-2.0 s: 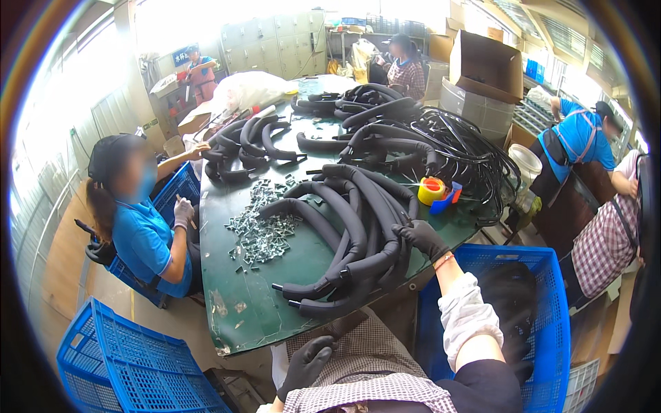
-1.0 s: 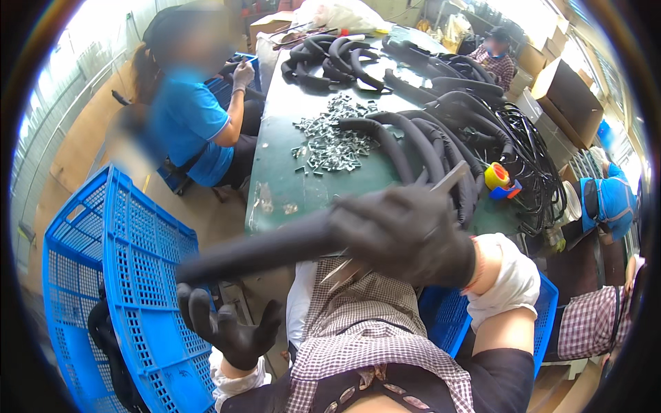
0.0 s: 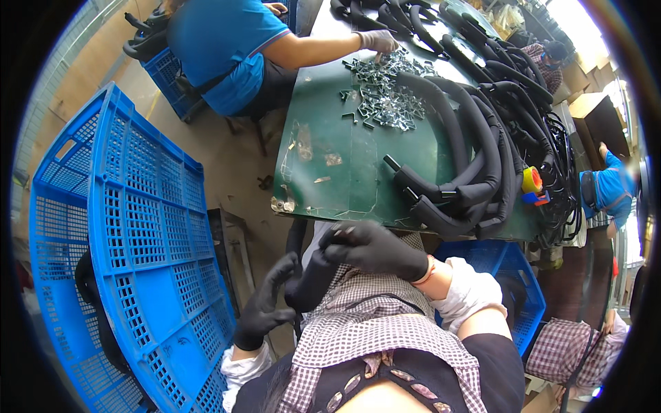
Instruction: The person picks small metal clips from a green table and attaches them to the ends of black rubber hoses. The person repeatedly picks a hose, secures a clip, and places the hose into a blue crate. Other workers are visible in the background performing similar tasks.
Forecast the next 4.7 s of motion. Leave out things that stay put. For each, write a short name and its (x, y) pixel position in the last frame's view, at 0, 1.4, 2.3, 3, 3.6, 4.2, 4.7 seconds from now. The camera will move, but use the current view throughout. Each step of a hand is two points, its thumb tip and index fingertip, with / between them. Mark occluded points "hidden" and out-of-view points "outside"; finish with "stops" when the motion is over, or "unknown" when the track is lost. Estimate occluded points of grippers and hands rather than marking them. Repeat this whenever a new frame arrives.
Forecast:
black foam-covered curved hose: (302, 292) (285, 237) (289, 250) (288, 273) (289, 280) (289, 279) (293, 286)
flat metal insertion tool: (346, 231) hidden (349, 270) (362, 261) (362, 273) (360, 271) (369, 288)
small metal clip: hidden hidden (332, 279) (347, 269) hidden hidden hidden
left hand: (308, 306)/(295, 261) (309, 273)/(309, 257) (333, 278)/(332, 266) (352, 299)/(339, 268) (358, 318)/(346, 289) (358, 326)/(348, 296) (362, 331)/(355, 301)
right hand: (329, 254)/(320, 246) (333, 176)/(336, 177) (333, 287)/(336, 276) (353, 277)/(355, 267) (357, 294)/(354, 290) (363, 302)/(366, 300) (370, 312)/(374, 305)

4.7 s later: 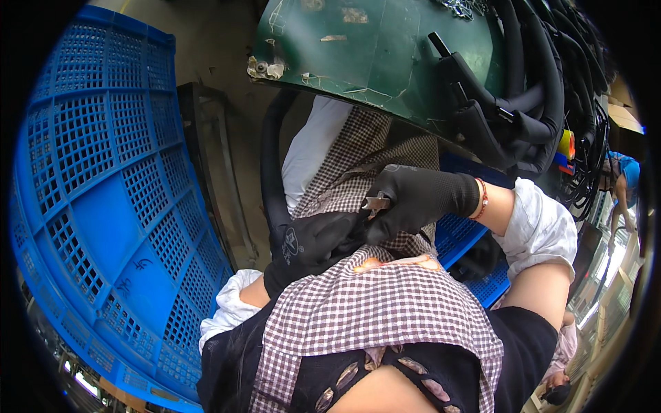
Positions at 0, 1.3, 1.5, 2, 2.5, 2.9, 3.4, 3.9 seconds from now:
black foam-covered curved hose: (272, 186) (273, 192) (273, 193) (221, 340) (306, 285) (268, 184) (264, 168) (267, 154)
flat metal insertion tool: (376, 204) (459, 181) (517, 170) (367, 129) (418, 192) (365, 162) (394, 161) (418, 160)
left hand: (356, 258)/(353, 217) (357, 253)/(363, 223) (344, 241)/(342, 210) (204, 412)/(162, 395) (123, 226)/(98, 199) (345, 229)/(325, 167) (299, 194)/(298, 158) (319, 205)/(316, 176)
right hand: (372, 239)/(377, 228) (396, 234)/(394, 232) (419, 211)/(413, 201) (362, 161)/(360, 107) (418, 193)/(404, 180) (364, 169)/(371, 142) (420, 3)/(414, 0) (348, 208)/(335, 187)

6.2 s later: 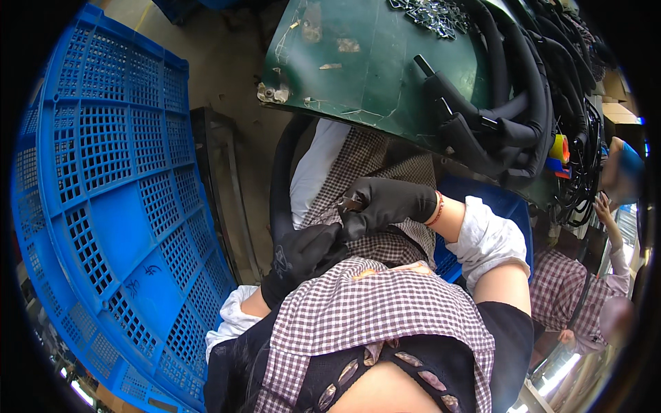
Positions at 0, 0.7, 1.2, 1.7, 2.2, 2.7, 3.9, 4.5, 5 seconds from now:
black foam-covered curved hose: (280, 201) (281, 199) (282, 194) (220, 161) (410, 295) (515, 237) hidden hidden hidden
flat metal insertion tool: (350, 204) (465, 160) (472, 161) (431, 177) (518, 230) hidden (458, 260) (439, 285) (456, 277)
blue plastic crate of hoses: (485, 222) (485, 222) (485, 222) (485, 222) (485, 222) (485, 222) (485, 311) (487, 306) (493, 299)
left hand: (343, 252)/(336, 224) (350, 250)/(343, 222) (345, 245)/(343, 219) (231, 233)/(209, 217) outside/(222, 411) (480, 165)/(481, 136) (450, 227)/(454, 214) (444, 222)/(448, 214) (462, 205)/(470, 190)
right hand: (348, 236)/(348, 228) (389, 219)/(387, 213) (393, 220)/(395, 213) (377, 200)/(378, 176) (444, 243)/(446, 219) (487, 277)/(498, 275) (463, 235)/(466, 236) (443, 259)/(446, 263) (448, 259)/(453, 265)

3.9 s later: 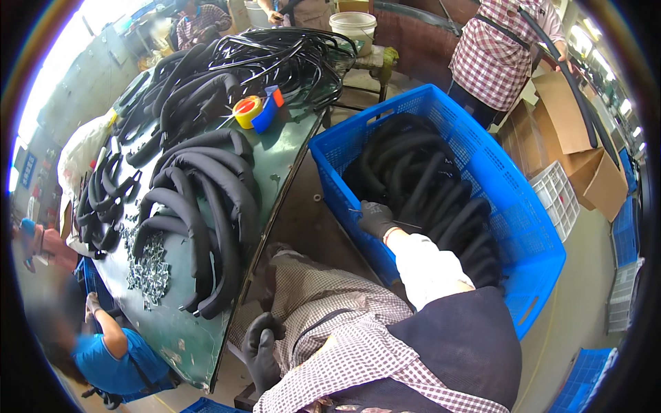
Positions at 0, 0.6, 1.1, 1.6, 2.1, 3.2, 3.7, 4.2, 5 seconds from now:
black foam-covered curved hose: (196, 227) (196, 227) (196, 227) (196, 227) (125, 261) outside (257, 398) (247, 400) (242, 387)
flat metal insertion tool: (390, 220) (416, 245) (404, 229) (390, 211) (306, 241) (216, 381) (209, 351) (167, 282) (244, 391)
blue plastic crate of hoses: (439, 201) (427, 211) (415, 209) (423, 207) (272, 298) stops
left hand: (267, 332)/(267, 316) (277, 322)/(278, 308) (254, 316)/(248, 301) (208, 283)/(184, 269) (158, 284)/(139, 283) outside (270, 396)/(245, 392) (262, 399)/(245, 395) (264, 387)/(255, 384)
right hand: (359, 218)/(364, 210) (385, 240)/(392, 234) (385, 236)/(395, 226) (357, 209)/(366, 198) (293, 255)/(288, 244) (228, 398)/(217, 401) (215, 377)/(215, 374) (164, 294)/(164, 294) (253, 394)/(241, 387)

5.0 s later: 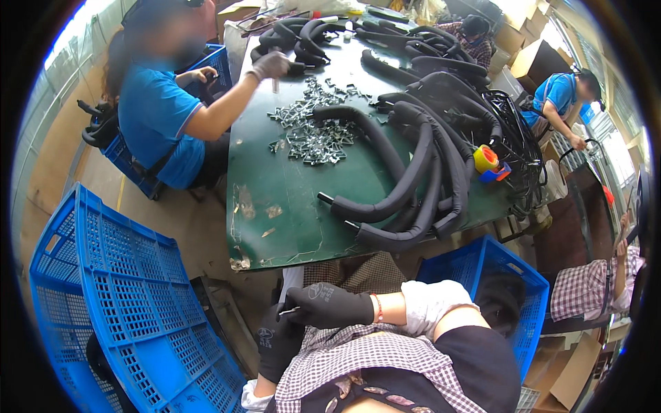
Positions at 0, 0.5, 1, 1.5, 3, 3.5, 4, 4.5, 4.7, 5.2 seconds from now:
black foam-covered curved hose: (279, 299) (284, 296) (267, 310) (266, 320) (271, 326) (250, 331) (243, 412) (303, 359) (263, 326) (264, 314)
flat metal insertion tool: (291, 310) (305, 306) (327, 284) (315, 293) (366, 256) (363, 255) (303, 279) (316, 307) (296, 280) (299, 295)
left hand: (300, 320)/(298, 311) (304, 322)/(303, 317) (311, 328)/(288, 309) (322, 334)/(309, 319) (332, 340)/(322, 327) (272, 345)/(256, 330) unknown
right hand: (296, 320)/(294, 305) (299, 324)/(310, 315) (317, 306)/(319, 298) (316, 319)/(316, 312) (339, 317)/(337, 313) (338, 286)/(334, 278) (304, 303)/(289, 265) (317, 313)/(310, 304) (303, 281)/(300, 269) (314, 160)/(312, 158)

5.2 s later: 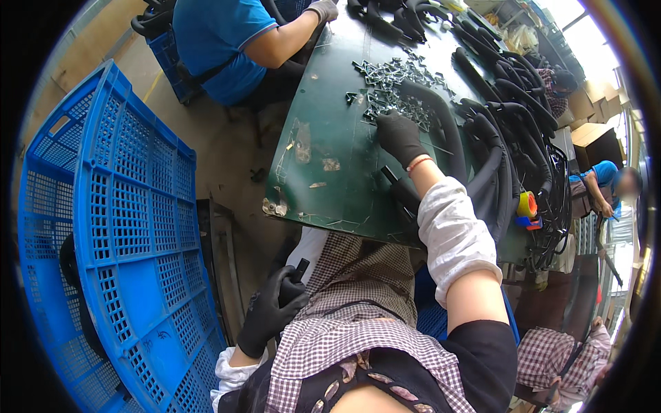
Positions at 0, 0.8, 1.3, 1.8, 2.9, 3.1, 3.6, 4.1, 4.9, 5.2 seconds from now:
black foam-covered curved hose: (281, 271) (271, 271) (273, 279) (277, 277) (276, 289) (277, 287) (278, 282) (277, 288) (241, 261) (285, 252)
flat metal insertion tool: (332, 266) (330, 297) (333, 297) (338, 288) (342, 283) (342, 294) (401, 263) (408, 257) (403, 284) (453, 275)
small metal clip: hidden hidden (317, 301) (325, 290) hidden hidden hidden hidden hidden hidden
left hand: (309, 299)/(289, 268) (315, 299)/(313, 280) (315, 303)/(316, 287) (326, 305)/(322, 286) (333, 328)/(326, 309) (332, 326)/(325, 305) (333, 320)/(326, 298) (331, 328)/(328, 309) (218, 312)/(194, 293) (221, 380)/(201, 366)
right hand: (384, 128)/(382, 125) (336, 302)/(309, 260) (320, 319)/(321, 294) (322, 310)/(322, 301) (343, 312)/(347, 308) (342, 307)/(340, 302) (359, 294)/(359, 291) (362, 304)/(360, 301) (367, 299)/(369, 281) (389, 300)/(391, 284)

